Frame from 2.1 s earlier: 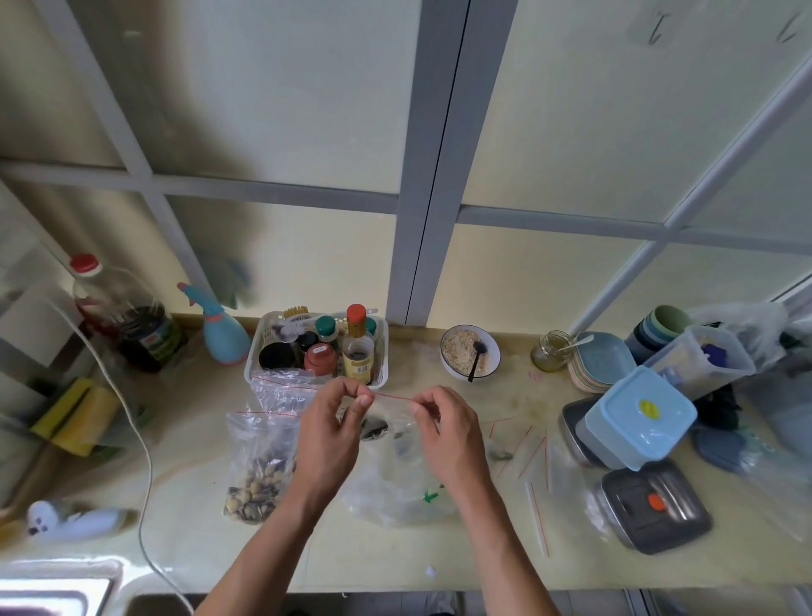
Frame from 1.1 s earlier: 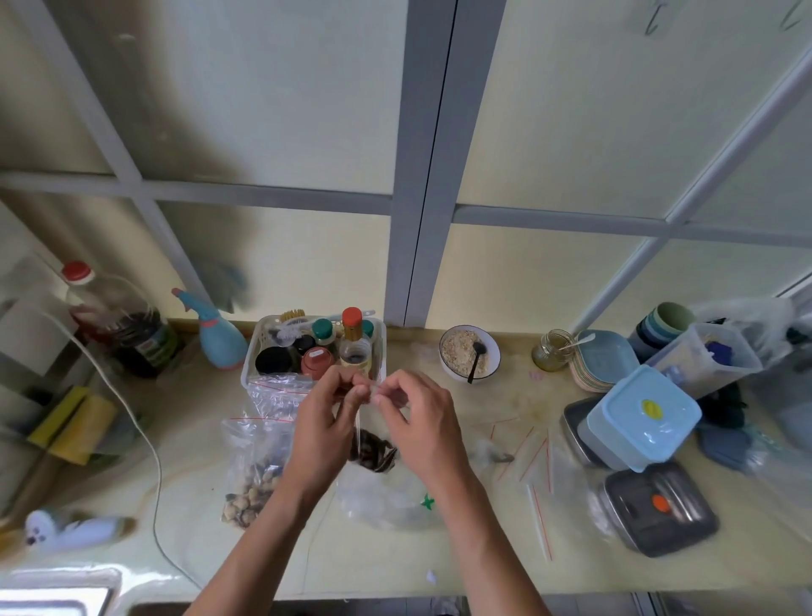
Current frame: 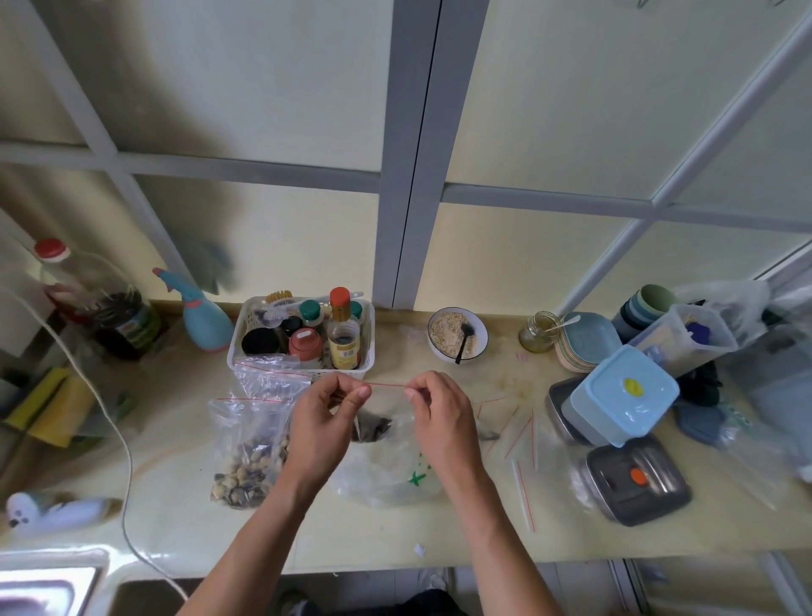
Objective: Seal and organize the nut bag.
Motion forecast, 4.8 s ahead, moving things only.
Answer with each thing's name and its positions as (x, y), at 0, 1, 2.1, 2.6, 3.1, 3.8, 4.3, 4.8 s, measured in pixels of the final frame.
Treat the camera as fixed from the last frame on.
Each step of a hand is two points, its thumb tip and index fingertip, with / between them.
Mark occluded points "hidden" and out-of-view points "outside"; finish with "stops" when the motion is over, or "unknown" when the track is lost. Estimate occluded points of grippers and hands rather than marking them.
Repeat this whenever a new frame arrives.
small zip bag of dark nuts and seeds: (379, 417) (395, 435) (395, 423) (380, 432) (378, 442) (379, 421) stops
left hand: (365, 387)/(361, 397) (392, 400)/(397, 402) (377, 405)/(375, 417) (372, 401)/(374, 405) (368, 408)/(374, 405) (359, 396)/(362, 393) (367, 399)/(375, 415) (367, 393)/(381, 402)
right hand: (413, 390)/(415, 394) (427, 375)/(412, 392) (429, 378)/(411, 392) (388, 395)/(390, 397) (388, 407)/(385, 408) (416, 381)/(406, 394) (390, 378)/(381, 391) (400, 384)/(385, 387)

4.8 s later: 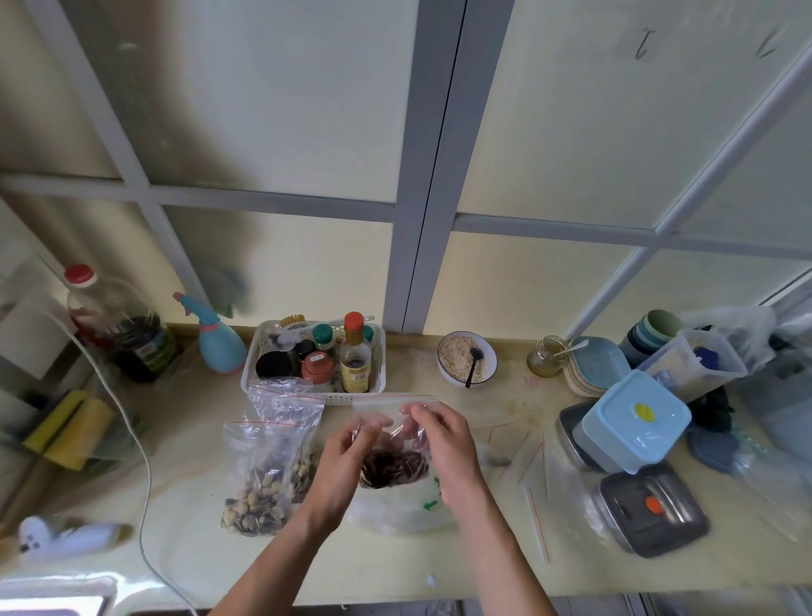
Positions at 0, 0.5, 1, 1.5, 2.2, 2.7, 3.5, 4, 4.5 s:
small zip bag of dark nuts and seeds: (392, 446) (392, 455) (387, 450) (386, 457) (376, 441) (355, 426) (355, 417) (361, 414) hidden
zip bag of pale nuts and seeds: (261, 480) (261, 480) (261, 480) (261, 480) (261, 480) (261, 480) (285, 482) (287, 490) (351, 415)
left hand: (384, 417)/(397, 426) (386, 420)/(391, 421) (357, 416)/(371, 435) (376, 417)/(380, 439) (348, 401)/(360, 421) (304, 395)/(318, 396) (267, 433)/(263, 425) (265, 457)/(263, 456) (338, 388)/(339, 394)
right hand: (415, 408)/(401, 411) (388, 420)/(392, 423) (409, 422)/(409, 431) (402, 438)/(407, 445) (409, 419)/(413, 431) (380, 400)/(369, 402) (385, 409)/(383, 423) (393, 416)/(386, 414) (390, 427)/(369, 396)

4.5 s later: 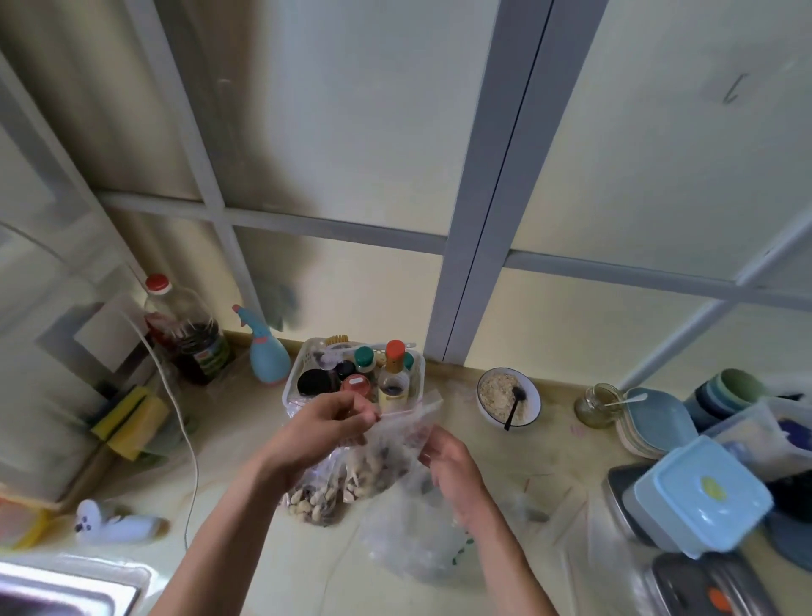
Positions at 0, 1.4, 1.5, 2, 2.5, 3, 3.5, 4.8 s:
zip bag of pale nuts and seeds: (383, 447) (420, 433) (429, 438) (408, 428) (412, 432) (421, 441) (429, 467) (429, 478)
left hand: (373, 421)/(373, 426) (426, 456)/(431, 454) (425, 461)/(438, 458) (415, 442)/(422, 444) (418, 449)/(428, 451) (424, 441)/(430, 458) (431, 457)/(432, 475) (397, 424)/(415, 458)
right hand: (422, 466)/(403, 429) (466, 444)/(438, 435) (447, 456)/(419, 452) (454, 452)/(450, 452) (463, 439)/(460, 447) (470, 443)/(481, 426) (462, 451)/(438, 447) (468, 444)/(449, 431)

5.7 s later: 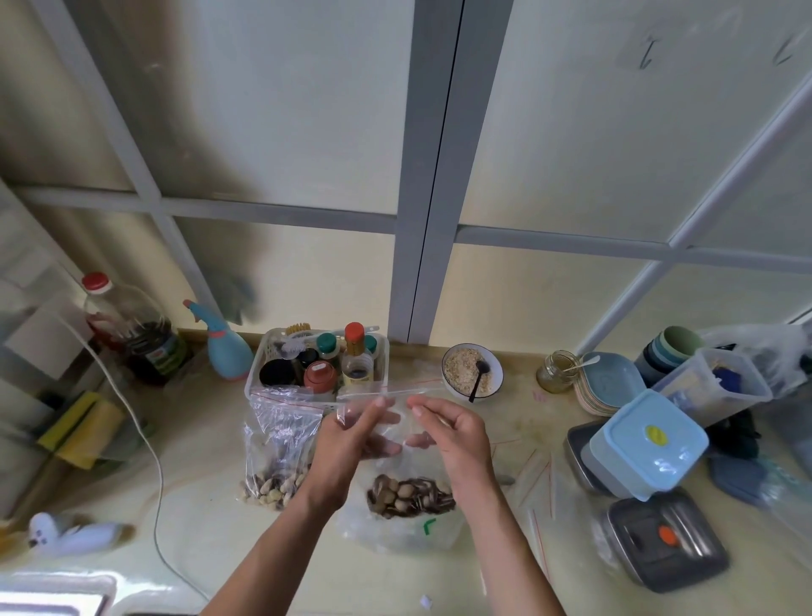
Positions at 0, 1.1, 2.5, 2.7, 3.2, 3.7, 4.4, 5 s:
zip bag of pale nuts and seeds: (401, 462) (407, 427) (402, 437) (401, 439) (402, 442) (406, 447) (406, 456) (408, 458)
left hand: (383, 397)/(395, 402) (378, 392)/(386, 391) (408, 399)/(396, 406) (409, 400)/(400, 409) (407, 401)/(407, 413) (408, 406)/(406, 419) (412, 419)/(402, 431) (409, 420)/(405, 430)
right hand: (416, 408)/(411, 398) (441, 387)/(429, 389) (411, 396)/(409, 400) (410, 400)/(406, 405) (412, 403)/(409, 411) (412, 408)/(408, 415) (412, 415)/(406, 422) (413, 419)/(407, 423)

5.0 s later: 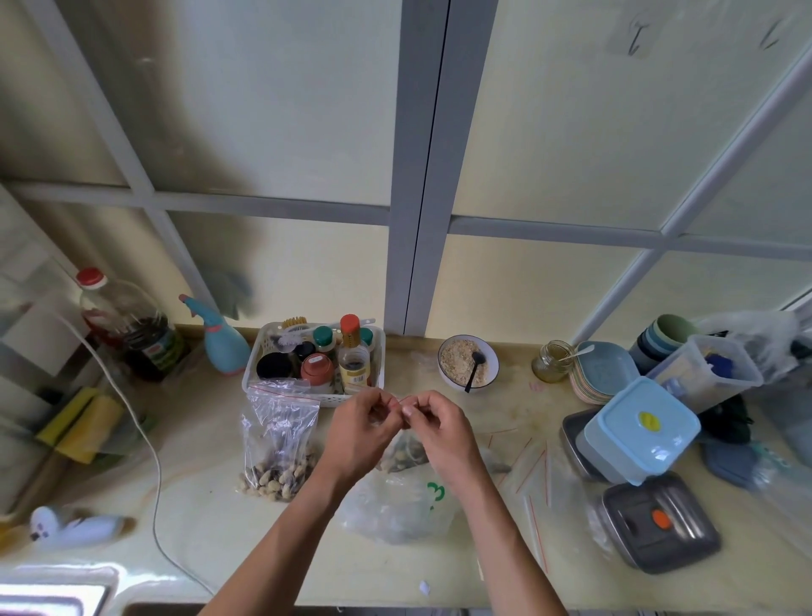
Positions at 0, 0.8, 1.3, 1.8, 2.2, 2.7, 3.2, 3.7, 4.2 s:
zip bag of pale nuts and seeds: (403, 446) (416, 447) (419, 448) (418, 447) (417, 441) (423, 428) (425, 427) (418, 430) (391, 445)
left hand: (404, 408)/(400, 418) (401, 425)/(398, 432) (395, 426)/(391, 435) (386, 426)/(381, 433) (376, 424)/(364, 436) (354, 406)/(356, 410) (385, 400)/(383, 385) (392, 392)/(394, 403) (391, 404)/(384, 403)
right hand: (408, 407)/(403, 411) (434, 413)/(430, 420) (441, 410)/(437, 416) (451, 407)/(445, 411) (453, 402)/(448, 406) (468, 387)/(462, 387) (464, 389)/(458, 387) (452, 381)/(449, 370) (398, 401)/(396, 399)

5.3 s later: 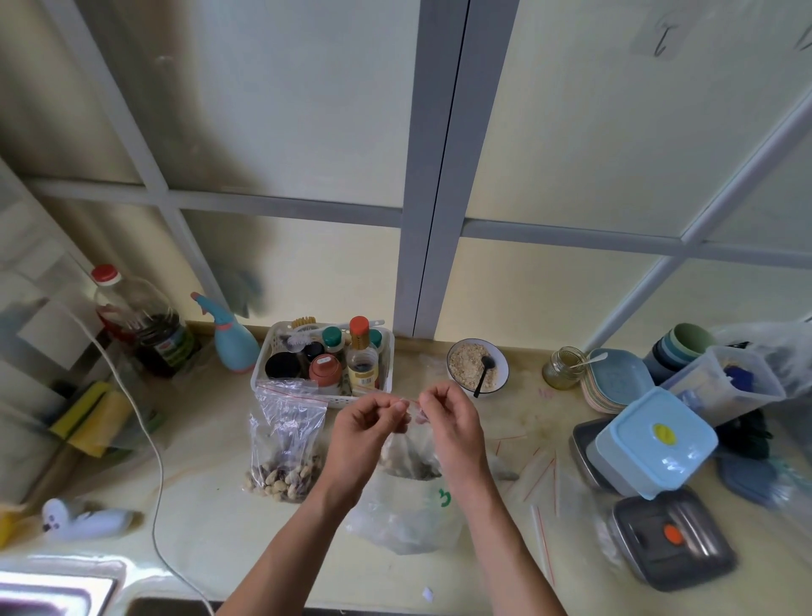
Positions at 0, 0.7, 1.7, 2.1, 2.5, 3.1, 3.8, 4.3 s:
zip bag of pale nuts and seeds: (409, 451) (404, 457) (404, 469) (414, 475) (414, 478) (419, 480) (417, 483) (421, 487)
left hand: (403, 406)/(408, 411) (405, 414)/(409, 418) (413, 429)/(415, 432) (418, 434)/(419, 438) (416, 436)/(398, 423) (425, 437)/(406, 428) (412, 434)/(403, 427) (413, 444)/(406, 442)
right hand: (423, 394)/(424, 405) (423, 415)/(430, 417) (413, 426)/(417, 427) (429, 415)/(426, 429) (414, 421)/(420, 437) (435, 406)/(455, 448) (422, 433)/(424, 435) (423, 431)/(421, 432)

